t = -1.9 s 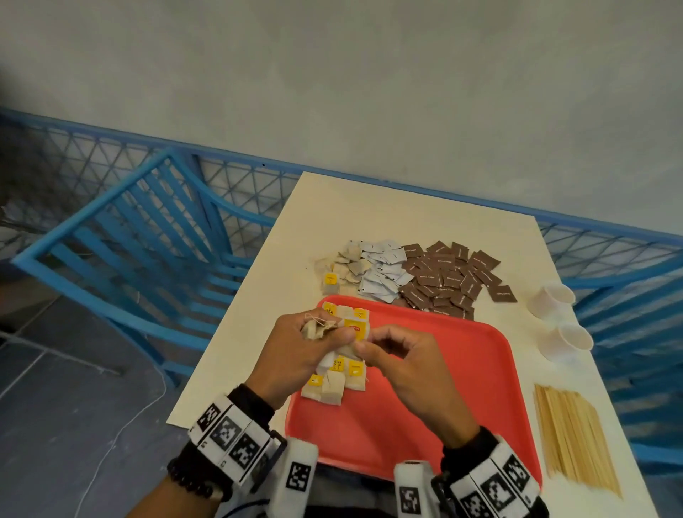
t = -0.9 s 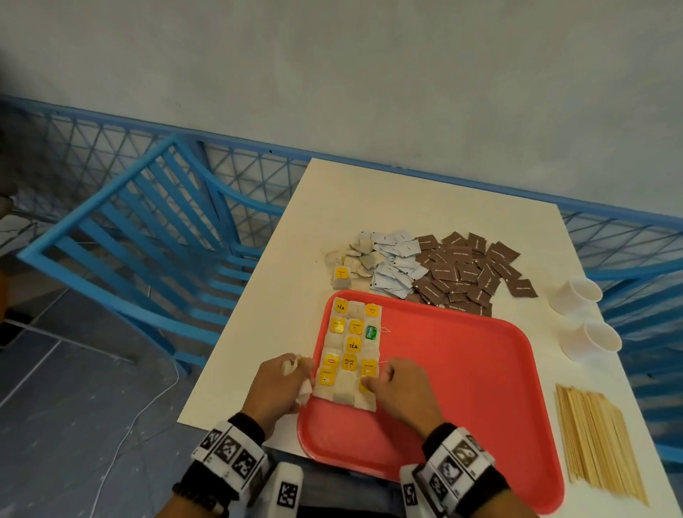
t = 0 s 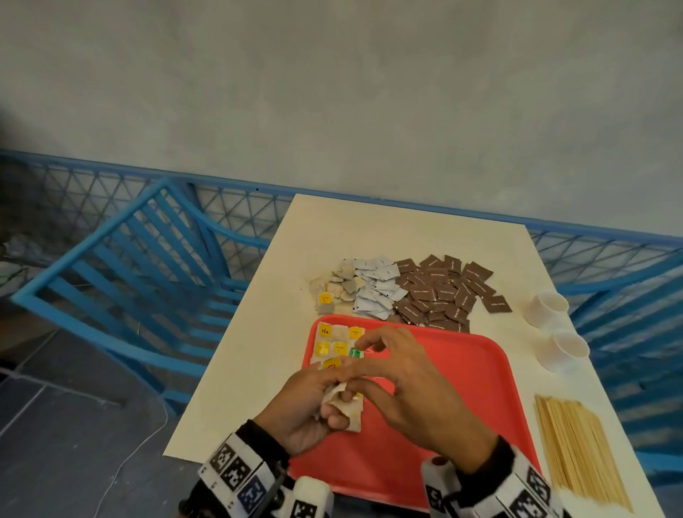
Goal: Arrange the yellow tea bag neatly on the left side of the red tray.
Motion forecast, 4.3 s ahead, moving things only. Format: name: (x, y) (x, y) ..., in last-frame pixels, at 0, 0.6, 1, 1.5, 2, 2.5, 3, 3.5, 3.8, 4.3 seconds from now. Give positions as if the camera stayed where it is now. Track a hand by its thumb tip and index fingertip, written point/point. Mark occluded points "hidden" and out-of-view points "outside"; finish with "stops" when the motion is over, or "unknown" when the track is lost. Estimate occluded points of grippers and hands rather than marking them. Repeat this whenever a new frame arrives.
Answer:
tea bag with yellow tag: hidden (354, 359) (322, 348) (307, 417) (302, 423) (308, 411) stops
tea bag with yellow tag: hidden hidden hidden hidden hidden hidden hidden hidden (283, 368) (356, 383)
small bunch of tea bags: (336, 398) (301, 360) (282, 347) (272, 412) (278, 421) (278, 418) (283, 414) (281, 398) (287, 391) (351, 423)
left hand: (359, 369)/(362, 372) (340, 349)/(341, 347) (318, 341)/(312, 351) (290, 407)/(275, 427) (293, 416)/(275, 439) (290, 416)/(278, 439) (293, 412)/(280, 434) (301, 392)/(283, 417) (279, 335)/(309, 365) (350, 334)/(380, 395)
right hand: (349, 383)/(335, 377) (362, 347)/(352, 347) (344, 351)/(342, 350) (318, 416)/(322, 431) (318, 417)/(332, 423) (322, 436)/(329, 450) (415, 401)/(424, 413) (424, 413)/(428, 422) (360, 381)/(359, 379) (359, 373)/(356, 359)

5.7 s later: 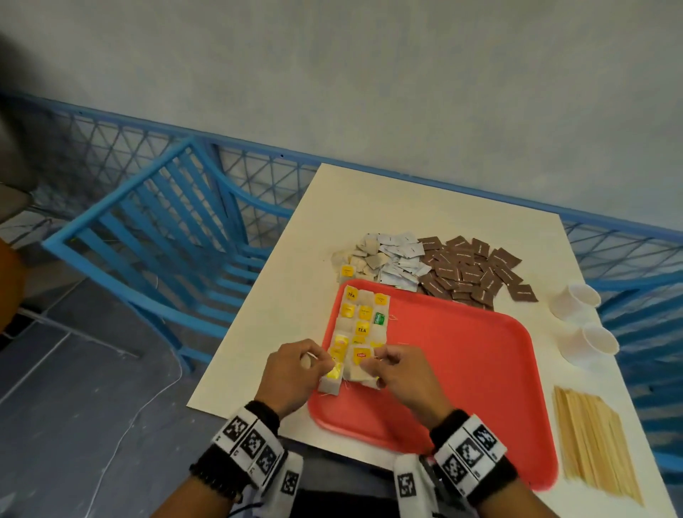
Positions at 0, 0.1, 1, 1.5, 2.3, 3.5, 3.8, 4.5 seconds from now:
tea bag with yellow tag: (362, 361) (357, 375) hidden hidden (351, 380) stops
plain beige tea bag: hidden hidden hidden hidden (415, 328) (369, 359) (375, 392) (372, 385)
small bunch of tea bags: (308, 361) (309, 374) (337, 352) (358, 335) (355, 324) hidden hidden hidden
left hand: (332, 361)/(329, 365) (325, 375)/(325, 376) (329, 380)/(328, 374) (330, 279)/(391, 305) (400, 315)/(399, 305) (374, 366)/(368, 388) (345, 389)/(345, 396) (352, 392)/(355, 380)
right hand: (362, 364)/(369, 373) (355, 379)/(365, 386) (349, 388)/(347, 389) (380, 361)/(370, 338) (419, 322)/(417, 326) (369, 350)/(374, 357) (373, 381)/(381, 387) (387, 386)/(397, 393)

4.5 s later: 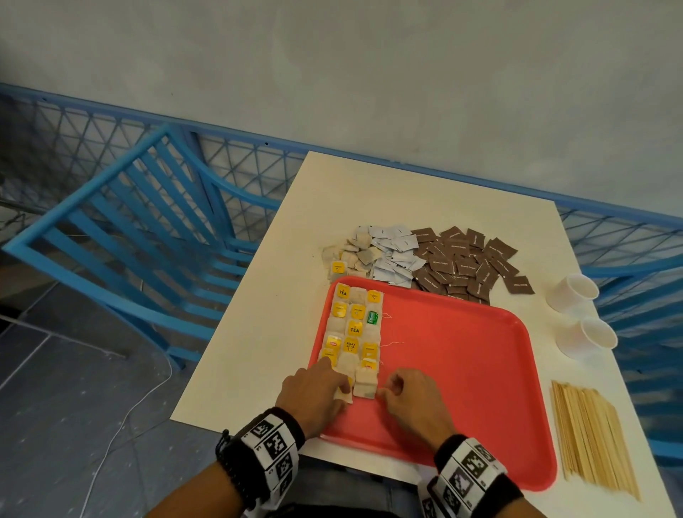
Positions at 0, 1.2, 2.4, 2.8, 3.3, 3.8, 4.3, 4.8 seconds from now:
tea bag with yellow tag: hidden hidden (357, 352) (413, 343) (448, 325) (402, 308) (403, 301) (410, 306)
left hand: (346, 398)/(349, 385) (335, 403)/(341, 402) (326, 290)/(396, 316) (405, 313)/(427, 338) (459, 335)/(449, 324) (395, 313)/(395, 318) (395, 312)/(388, 290) (415, 291)/(411, 294)
right hand: (383, 390)/(393, 397) (367, 400)/(359, 401) (386, 370)/(383, 356) (421, 348)/(422, 360) (454, 321)/(461, 329) (412, 336)/(410, 317) (421, 301)/(415, 313) (437, 299)/(425, 299)

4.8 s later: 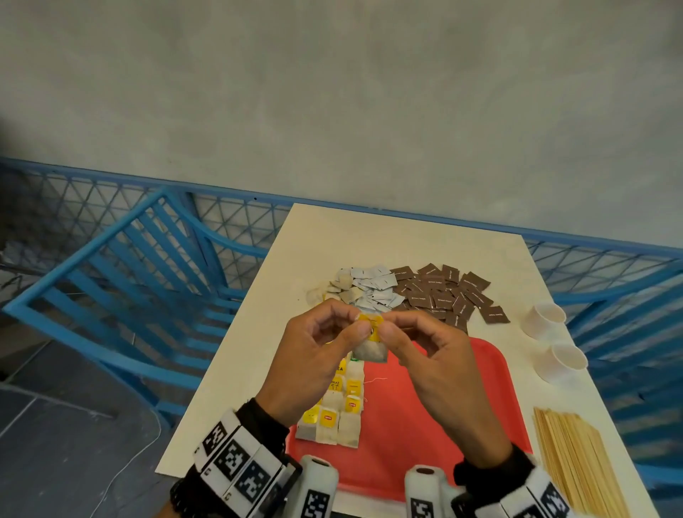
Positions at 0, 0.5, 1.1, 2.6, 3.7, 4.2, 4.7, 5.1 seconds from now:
tea bag with yellow tag: (369, 336) (353, 341) (304, 447) (304, 441) stops
large bunch of tea bags: (339, 289) (339, 289) (339, 289) (335, 296) (366, 294) (372, 419) (374, 427) (354, 425)
left hand: (370, 322)/(367, 325) (352, 343)/(347, 342) (281, 447)/(280, 448) (301, 353)/(296, 343) (332, 264)/(377, 285) (373, 369)/(404, 387) (383, 367)/(407, 390) (381, 393)/(389, 405)
right hand: (387, 328)/(378, 328) (357, 341)/(357, 346) (319, 449)/(316, 450) (342, 292)/(345, 282) (374, 286)/(363, 272) (372, 406)/(372, 393) (379, 430)/(354, 411) (364, 440)/(352, 438)

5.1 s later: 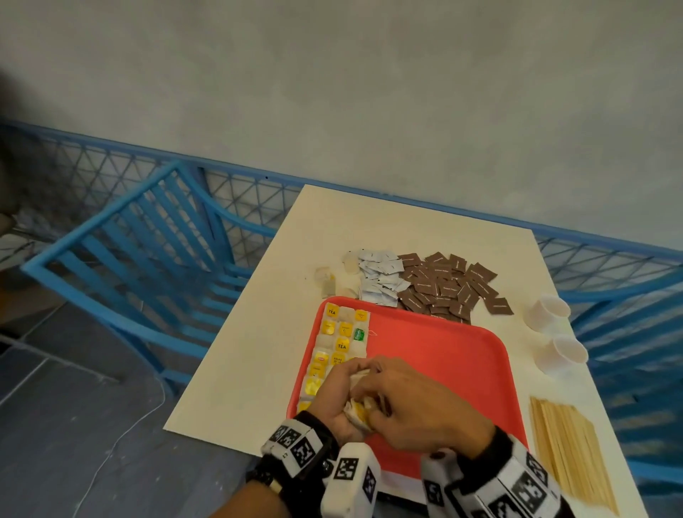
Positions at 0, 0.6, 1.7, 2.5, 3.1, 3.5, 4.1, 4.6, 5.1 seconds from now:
tea bag with yellow tag: (360, 412) (443, 341) (346, 368) (325, 420) stops
tea bag with yellow tag: hidden hidden hidden hidden hidden hidden (424, 340) (378, 319) (370, 314)
large bunch of tea bags: (356, 395) (357, 365) (303, 371) (267, 408) (299, 386) (357, 373) (355, 352) (340, 337) (331, 329)
left hand: (384, 369)/(392, 379) (374, 324)/(376, 340) (330, 356)/(325, 361) (286, 368)/(290, 386) (308, 342)/(323, 363) (359, 335)/(373, 346) (384, 344)/(384, 332) (370, 321)/(367, 328) (359, 315)/(360, 320)
right hand: (365, 409)/(354, 407) (442, 332)/(437, 319) (350, 371)/(361, 385) (340, 437)/(349, 447) (344, 377)/(353, 385) (357, 391)/(364, 391) (422, 340)/(422, 341) (399, 338)/(395, 329) (381, 326)/(377, 331)

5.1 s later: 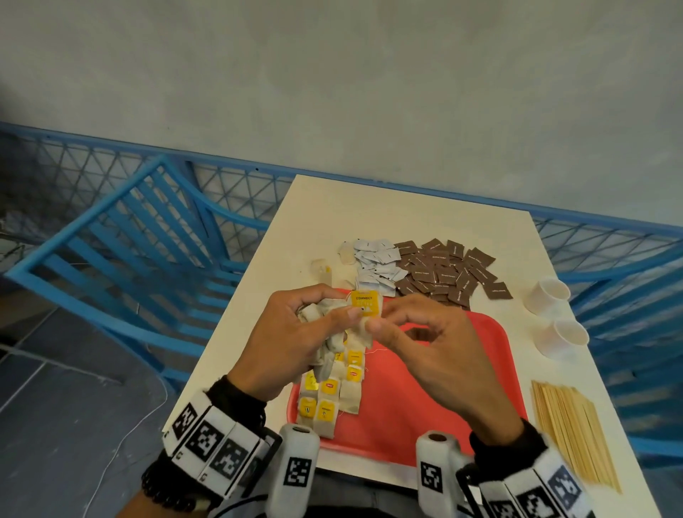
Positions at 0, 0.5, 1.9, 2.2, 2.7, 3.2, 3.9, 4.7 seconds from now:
tea bag with yellow tag: (365, 310) (360, 405) (347, 421) stops
tea bag with yellow tag: hidden hidden hidden (368, 361) (402, 328) (371, 334) (361, 343) (340, 313)
large bunch of tea bags: (323, 329) (289, 383) (340, 351) (349, 345) (338, 347) (345, 331) (347, 341) (286, 353)
left hand: (354, 310)/(355, 316) (313, 355)/(313, 367) (343, 301)/(349, 317) (348, 317)/(365, 320) (371, 315)/(365, 342) (368, 320)/(342, 343) (382, 322)/(360, 344) (299, 330)/(304, 343)
right hand: (377, 322)/(373, 327) (361, 406)/(372, 417) (357, 366)/(368, 360) (354, 365)/(352, 359) (415, 328)/(404, 330) (392, 351)/(385, 342) (371, 349)/(365, 349) (341, 318)/(349, 329)

